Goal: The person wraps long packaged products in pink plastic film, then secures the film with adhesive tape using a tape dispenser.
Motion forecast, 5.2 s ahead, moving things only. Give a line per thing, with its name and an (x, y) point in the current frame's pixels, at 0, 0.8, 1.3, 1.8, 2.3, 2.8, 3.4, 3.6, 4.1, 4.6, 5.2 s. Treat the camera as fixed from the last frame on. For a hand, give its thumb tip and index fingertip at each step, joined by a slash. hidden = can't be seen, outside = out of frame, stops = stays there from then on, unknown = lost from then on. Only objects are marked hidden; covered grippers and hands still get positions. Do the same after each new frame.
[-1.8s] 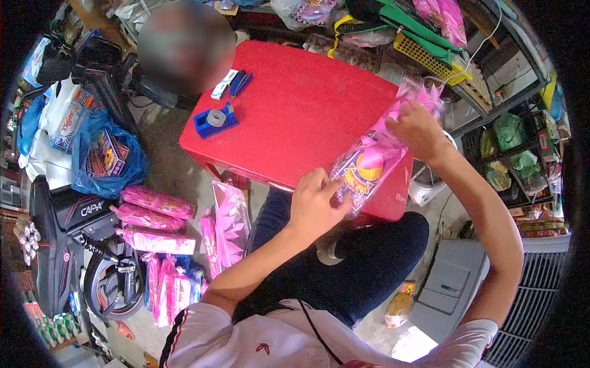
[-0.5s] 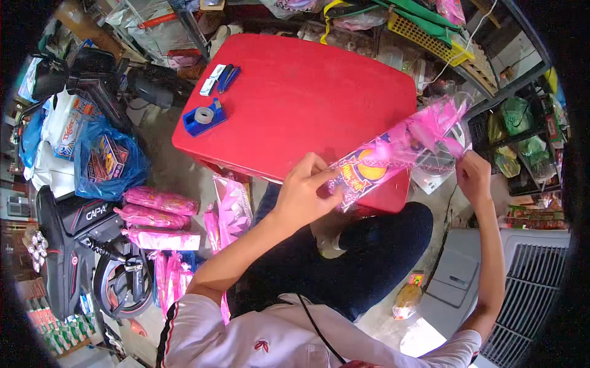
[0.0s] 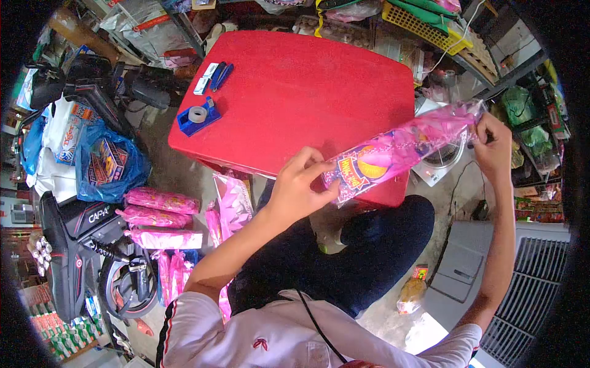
long pink package in clear printed film: (404, 149) (408, 161) (414, 162) (413, 162) (409, 164) (406, 164) (395, 155) (385, 154) (342, 163) (326, 151) (331, 144)
left hand: (334, 184)/(331, 165) (335, 182)/(332, 165) (335, 180)/(335, 166) (334, 175)/(334, 167) (337, 197)/(335, 165) (354, 210)/(351, 176) (334, 190)/(318, 173) (317, 189)/(300, 175) (260, 157)/(277, 163) (237, 166)/(238, 168) (326, 169)/(317, 127)
right hand: (477, 131)/(488, 136) (449, 207)/(453, 207) (433, 201)/(432, 197) (425, 191)/(420, 184) (425, 190)/(418, 181) (423, 190)/(418, 180) (424, 196)/(418, 186) (415, 194)/(412, 187) (382, 170)/(383, 170) (351, 131)/(349, 128) (351, 130)/(352, 125)

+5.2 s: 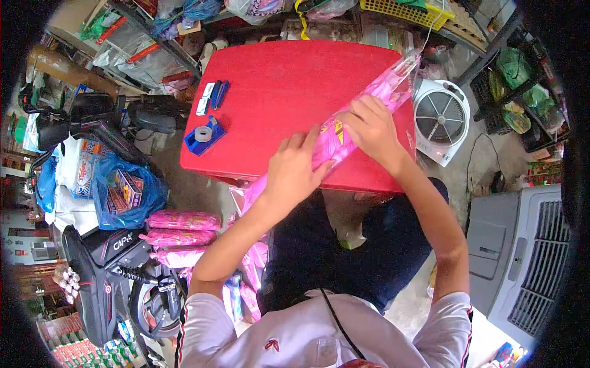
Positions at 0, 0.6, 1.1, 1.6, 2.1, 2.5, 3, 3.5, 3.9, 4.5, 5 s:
long pink package in clear printed film: (330, 141) (332, 139) (329, 134) (330, 129) (337, 129) (343, 129) (343, 138) (330, 149) (307, 164) (324, 149) (325, 146)
left hand: (330, 165)/(314, 127) (328, 172)/(307, 125) (317, 168)/(301, 127) (340, 150)/(352, 121) (344, 151)/(355, 128) (336, 150)/(353, 126) (308, 179)/(339, 145) (300, 205)/(315, 160) (302, 180)/(287, 144) (319, 150)/(311, 130) (314, 144)/(304, 125)
right hand: (347, 124)/(346, 119) (353, 120)/(350, 114) (363, 134)/(362, 128) (362, 142)/(361, 134) (389, 137)/(386, 127) (396, 130)/(394, 121) (401, 139)/(398, 132) (343, 231)/(338, 227) (340, 244)/(340, 210) (362, 232)/(382, 207) (375, 227)/(391, 213)

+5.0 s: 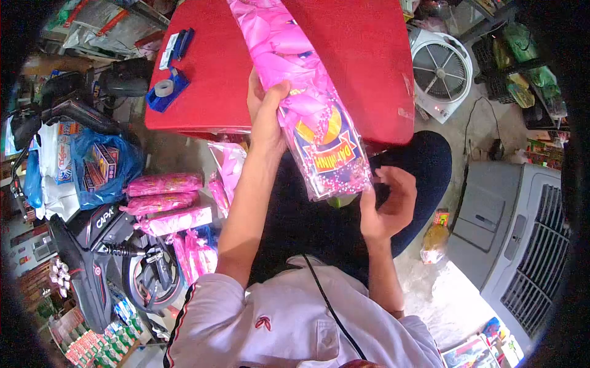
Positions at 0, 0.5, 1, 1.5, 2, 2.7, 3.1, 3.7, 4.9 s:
long pink package in clear printed film: (301, 85) (301, 91) (300, 94) (305, 95) (307, 98) stops
left hand: (285, 82)/(274, 62) (284, 86)/(269, 64) (281, 81)/(252, 57) (288, 83)/(262, 61) (295, 87)/(269, 64) (300, 89)/(269, 67) (304, 90)/(270, 67) (303, 90)/(270, 66) (293, 86)/(271, 69)
right hand: (365, 186)/(386, 169) (356, 169)/(373, 149) (363, 184)/(393, 150) (376, 182)/(375, 174) (373, 184)/(372, 172) (366, 181)/(364, 173) (372, 185)/(368, 170) (377, 179)/(378, 168) (363, 191)/(362, 179)

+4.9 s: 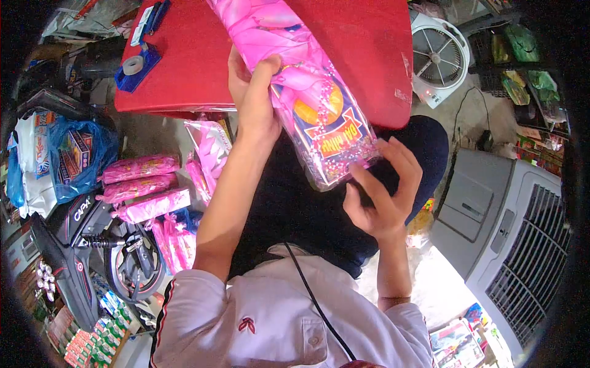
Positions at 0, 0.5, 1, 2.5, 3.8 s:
left hand: (275, 57)/(251, 38) (269, 55)/(260, 41) (275, 57)/(252, 37) (278, 69)/(235, 35) (275, 64)/(242, 37)
right hand: (354, 180)/(354, 168) (346, 185)/(345, 171) (342, 185)/(342, 165) (343, 176)/(356, 145) (355, 173)/(366, 141)

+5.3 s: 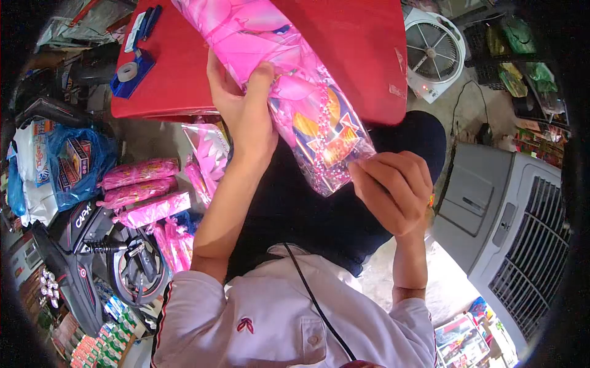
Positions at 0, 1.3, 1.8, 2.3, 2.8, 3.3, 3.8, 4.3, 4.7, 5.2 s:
long pink package in clear printed film: (281, 69) (286, 71) (281, 69) (281, 68) (281, 69) (281, 70) (284, 69) (274, 63) (267, 59) (328, 74)
left hand: (269, 64)/(226, 41) (275, 64)/(236, 44) (264, 63)/(239, 44) (258, 61)/(238, 45) (264, 67)/(225, 37) (269, 72)/(228, 43) (271, 71)/(232, 41) (267, 67)/(221, 43) (260, 66)/(216, 44) (326, 123)/(284, 66)
right hand: (360, 183)/(357, 167) (368, 172)/(366, 155) (379, 153)/(383, 141) (353, 184)/(352, 168) (352, 173)/(361, 134) (337, 167)/(354, 134) (347, 170)/(352, 137) (334, 164)/(342, 135) (376, 178)/(386, 138) (329, 159)/(331, 128)

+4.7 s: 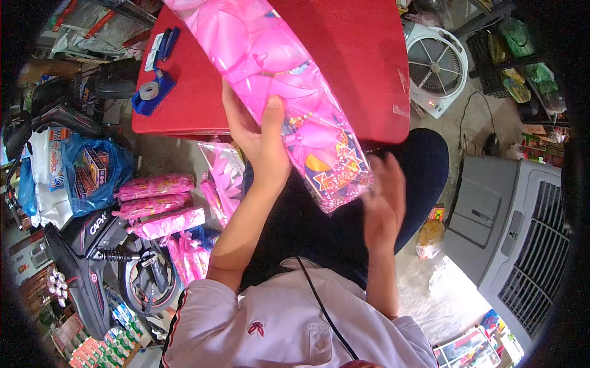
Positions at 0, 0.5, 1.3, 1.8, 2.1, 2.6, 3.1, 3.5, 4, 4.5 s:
long pink package in clear printed film: (281, 87) (335, 100) (341, 102) (383, 60) (385, 59) (368, 69) (379, 67) (386, 69) stops
left hand: (275, 95)/(235, 72) (334, 145)/(296, 93) (323, 91)/(315, 74) (378, 26)/(365, 15) (381, 25)/(373, 23) (355, 19)/(348, 22) (360, 11)/(354, 15) (344, 7)/(342, 15) outside/(351, 2) outside/(337, 3)
right hand: (380, 194)/(390, 156) (338, 177)/(339, 148) (353, 158)/(367, 120) (330, 102)/(373, 54) (346, 82)/(402, 35) (346, 88)/(354, 57) (363, 109)/(360, 79) (378, 115)/(365, 77) (377, 117)/(366, 73) (380, 114)/(370, 76)

